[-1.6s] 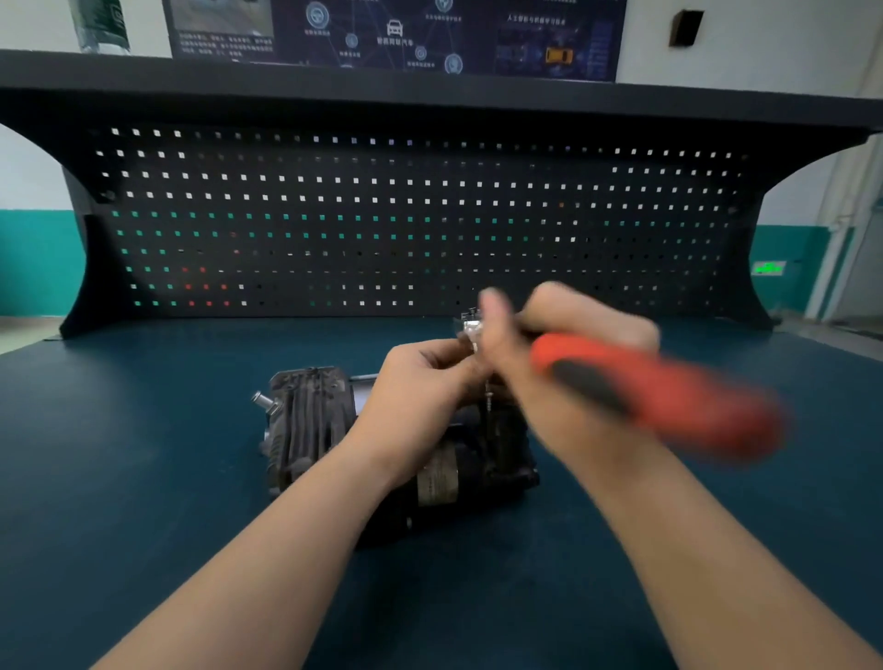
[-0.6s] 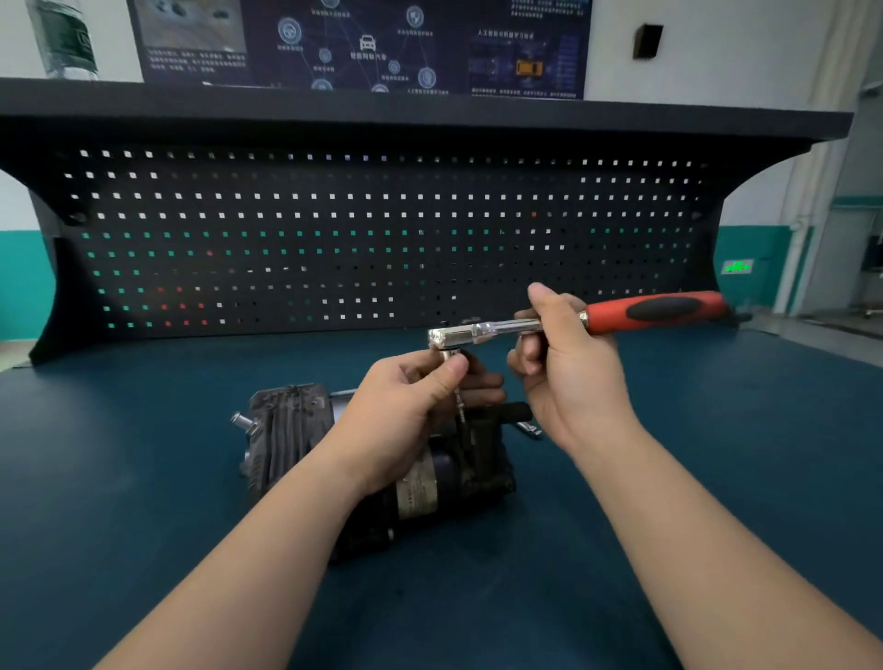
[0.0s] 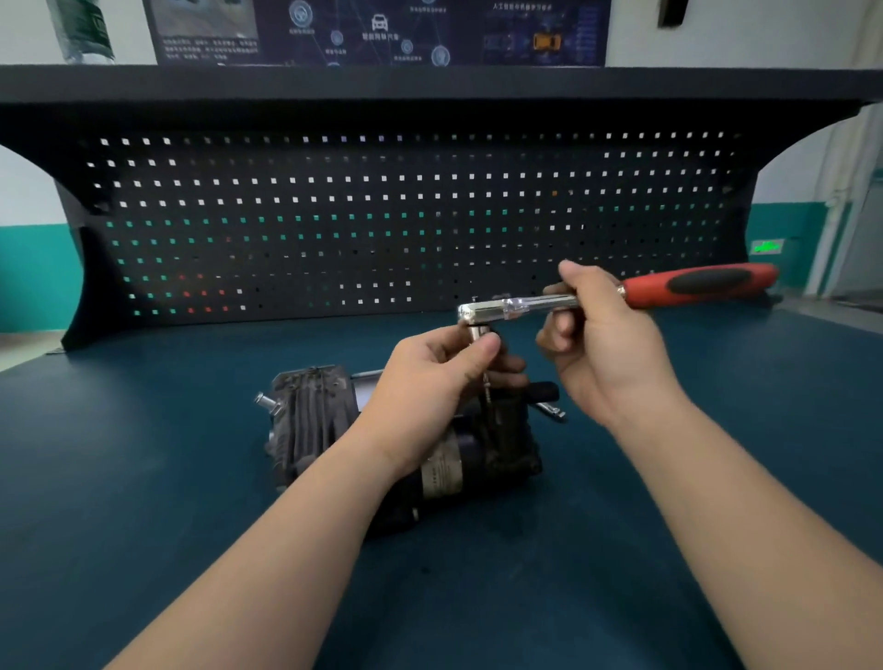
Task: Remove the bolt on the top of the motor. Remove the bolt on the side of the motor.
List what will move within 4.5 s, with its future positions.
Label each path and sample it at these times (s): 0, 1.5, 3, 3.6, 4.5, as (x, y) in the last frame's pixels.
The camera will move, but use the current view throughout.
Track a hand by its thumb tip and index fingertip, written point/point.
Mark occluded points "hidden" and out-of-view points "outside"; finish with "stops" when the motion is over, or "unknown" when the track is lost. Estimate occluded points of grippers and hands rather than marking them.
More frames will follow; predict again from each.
red-handled ratchet wrench: (624, 293) (629, 318) (610, 339) (610, 364) (553, 318)
black and silver motor assembly: (400, 445) (400, 445) (393, 430) (376, 430) (344, 442)
left hand: (491, 339)/(500, 351) (484, 337)/(476, 328) (545, 416)/(532, 367) (515, 443)/(509, 412) (408, 519)/(385, 430)
right hand: (562, 256)/(572, 281) (545, 254)/(542, 297) (592, 351)/(598, 358) (573, 360)/(599, 371) (527, 273)/(530, 301)

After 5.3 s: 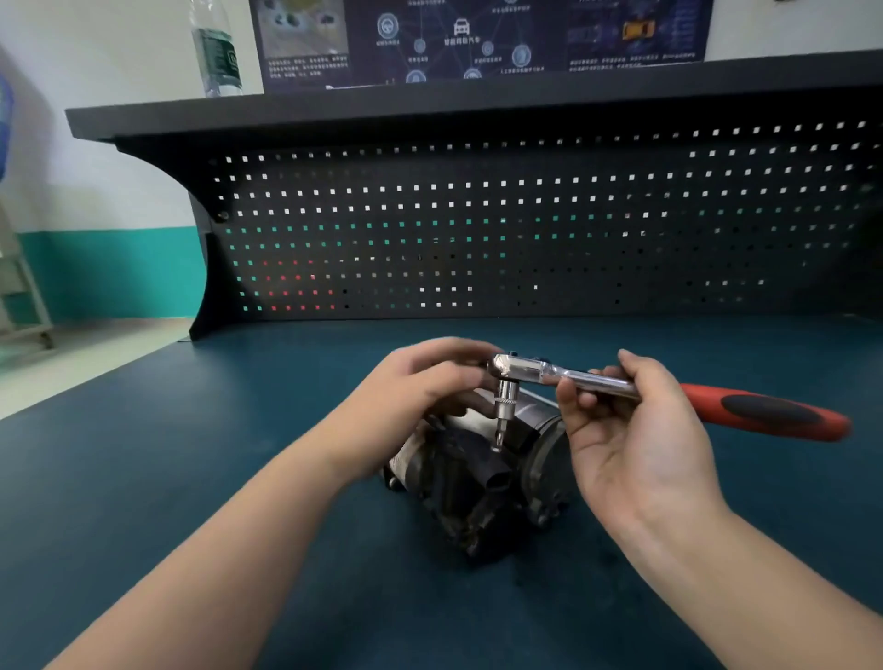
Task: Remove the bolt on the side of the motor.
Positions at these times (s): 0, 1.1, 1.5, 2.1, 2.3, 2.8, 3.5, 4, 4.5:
red-handled ratchet wrench: (662, 397) (683, 386) (683, 441) (688, 391) (671, 372) (717, 418) (721, 384) (692, 385) (718, 394)
left hand: (478, 383)/(507, 366) (514, 408)/(530, 419) (523, 400)/(533, 421) (529, 399)/(551, 410) (528, 400)/(547, 413) (536, 400)/(564, 401) (546, 429)/(563, 408) (544, 397)/(567, 415) (539, 400)/(563, 407)
right hand: (612, 346)/(613, 372) (626, 316)/(615, 367) (597, 353)/(590, 403) (621, 337)/(612, 375) (609, 333)/(616, 358) (620, 335)/(662, 404) (618, 318)/(641, 398) (635, 342)/(651, 379) (644, 338)/(659, 388)

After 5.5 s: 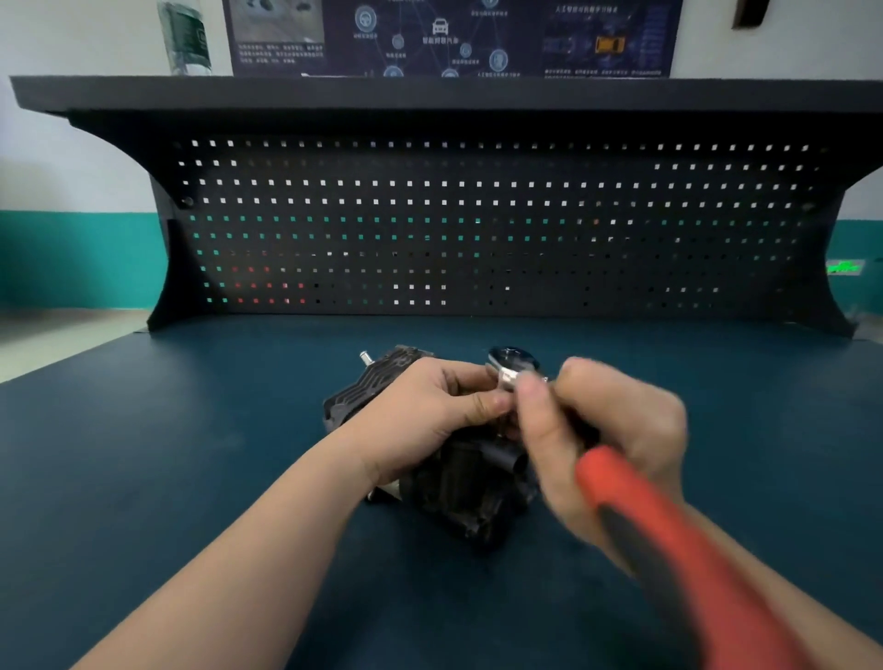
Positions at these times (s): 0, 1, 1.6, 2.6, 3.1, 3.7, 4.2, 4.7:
red-handled ratchet wrench: (604, 477) (681, 395) (637, 454) (647, 371) (646, 426) (659, 392) (669, 352) (692, 377)
left hand: (519, 406)/(533, 405) (528, 406)/(536, 407) (517, 401)/(531, 407) (522, 392)/(532, 402) (521, 400)/(534, 405) (524, 388)/(530, 409) (527, 377)/(553, 388) (531, 373)/(548, 403)
right hand: (532, 344)/(566, 421) (586, 322)/(589, 388) (536, 348)/(575, 413) (595, 326)/(605, 368) (541, 341)/(577, 400) (561, 319)/(578, 386) (604, 305)/(603, 347) (688, 296)/(629, 361)

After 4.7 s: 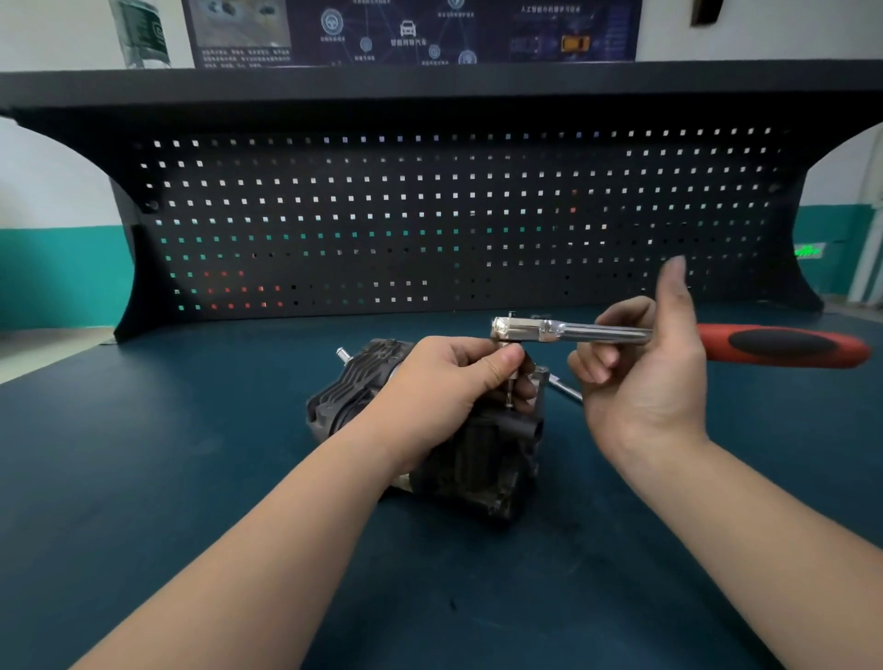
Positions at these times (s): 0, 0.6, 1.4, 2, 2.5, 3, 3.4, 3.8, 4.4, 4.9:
red-handled ratchet wrench: (683, 340) (691, 339) (684, 352) (622, 324) (623, 387) (650, 319) (644, 378) (638, 321) (669, 340) (673, 308)
left hand: (519, 349)/(539, 378) (519, 356)/(536, 382) (519, 361)/(533, 367) (524, 369)/(534, 384) (529, 377)/(533, 378) (531, 373)/(534, 370) (520, 366)/(533, 377) (524, 364)/(532, 361) (525, 362)/(531, 377) (517, 361)/(532, 372)
right hand: (674, 260)/(619, 328) (614, 281)/(607, 338) (626, 268)/(612, 343) (583, 301)/(590, 325) (561, 303)/(586, 368) (598, 289)/(601, 317) (567, 294)/(611, 362) (586, 295)/(600, 324) (581, 282)/(609, 338) (585, 273)/(606, 325)

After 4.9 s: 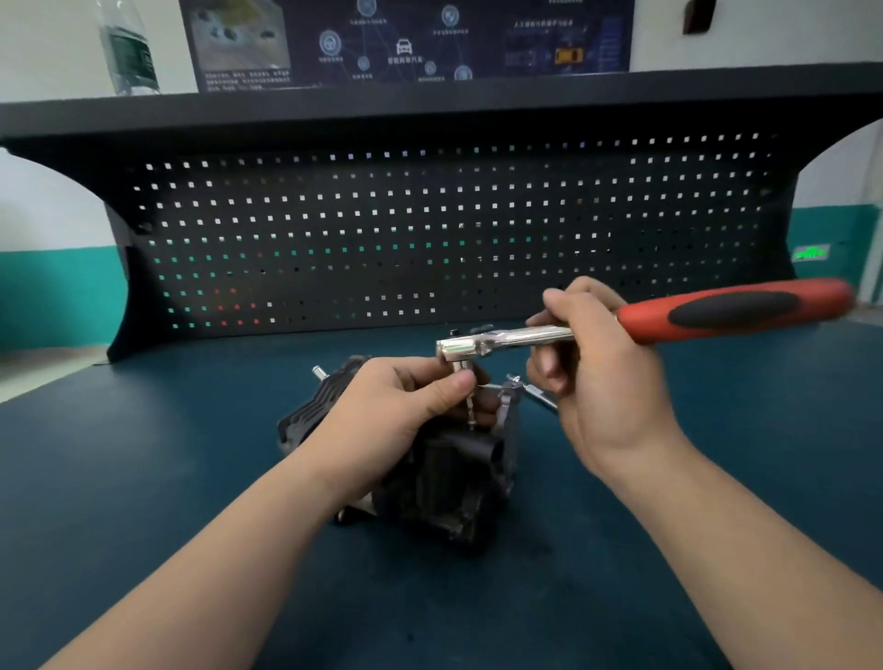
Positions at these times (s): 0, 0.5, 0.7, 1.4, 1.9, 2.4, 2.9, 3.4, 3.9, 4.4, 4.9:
red-handled ratchet wrench: (629, 323) (617, 322) (603, 337) (604, 336) (578, 372) (616, 343) (604, 340) (544, 457) (611, 332) (621, 318) (558, 434)
left hand: (476, 380)/(495, 389) (485, 382)/(493, 383) (482, 375)/(499, 377) (491, 379)/(497, 379) (486, 375)/(503, 394) (490, 379)/(498, 385) (489, 372)/(493, 368) (488, 388)/(506, 394) (482, 374)/(502, 378) (488, 375)/(497, 386) (480, 390)/(495, 394)
right hand: (542, 288)/(563, 341) (547, 294)/(550, 319) (549, 305)/(578, 331) (547, 304)/(565, 329) (483, 315)/(531, 384) (520, 294)/(557, 355) (556, 313)/(558, 338) (477, 347)/(523, 403) (552, 304)/(572, 330) (555, 284)/(556, 315) (476, 336)/(521, 398)

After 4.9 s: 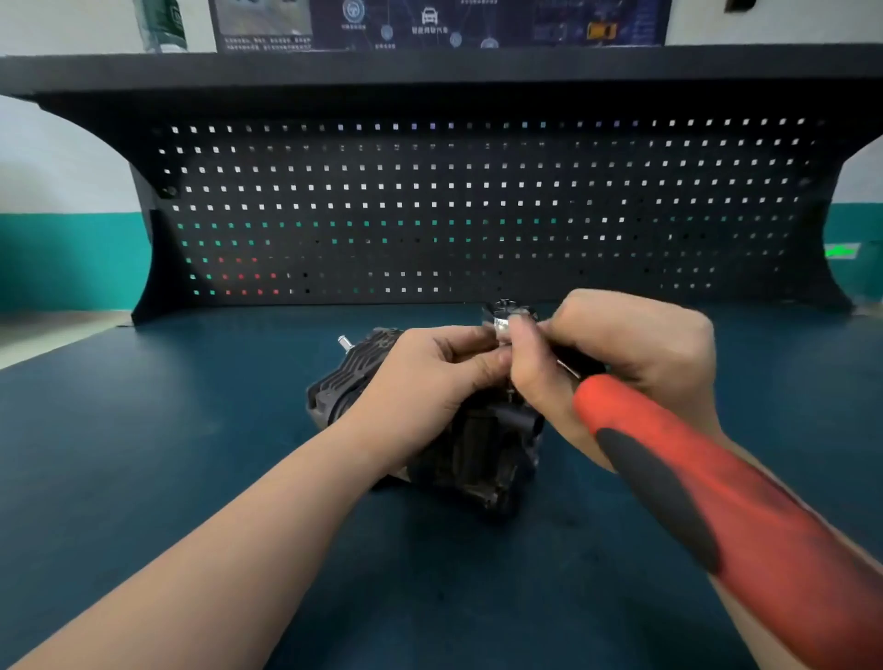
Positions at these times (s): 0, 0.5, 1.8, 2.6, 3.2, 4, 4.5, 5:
red-handled ratchet wrench: (604, 405) (645, 309) (667, 292) (629, 312) (692, 298) (672, 291) (589, 392) (679, 304)
left hand: (515, 363)/(532, 366) (518, 347)/(528, 352) (518, 352)/(530, 357) (525, 350)/(537, 354) (516, 340)/(536, 339) (518, 348)/(540, 346) (523, 346)/(538, 357) (532, 343)/(533, 347)
right hand: (527, 303)/(565, 368) (586, 273)/(603, 305) (589, 258)/(625, 292) (580, 284)/(602, 310) (609, 254)/(637, 308) (598, 260)/(625, 291) (502, 305)/(549, 365) (604, 260)/(617, 298)

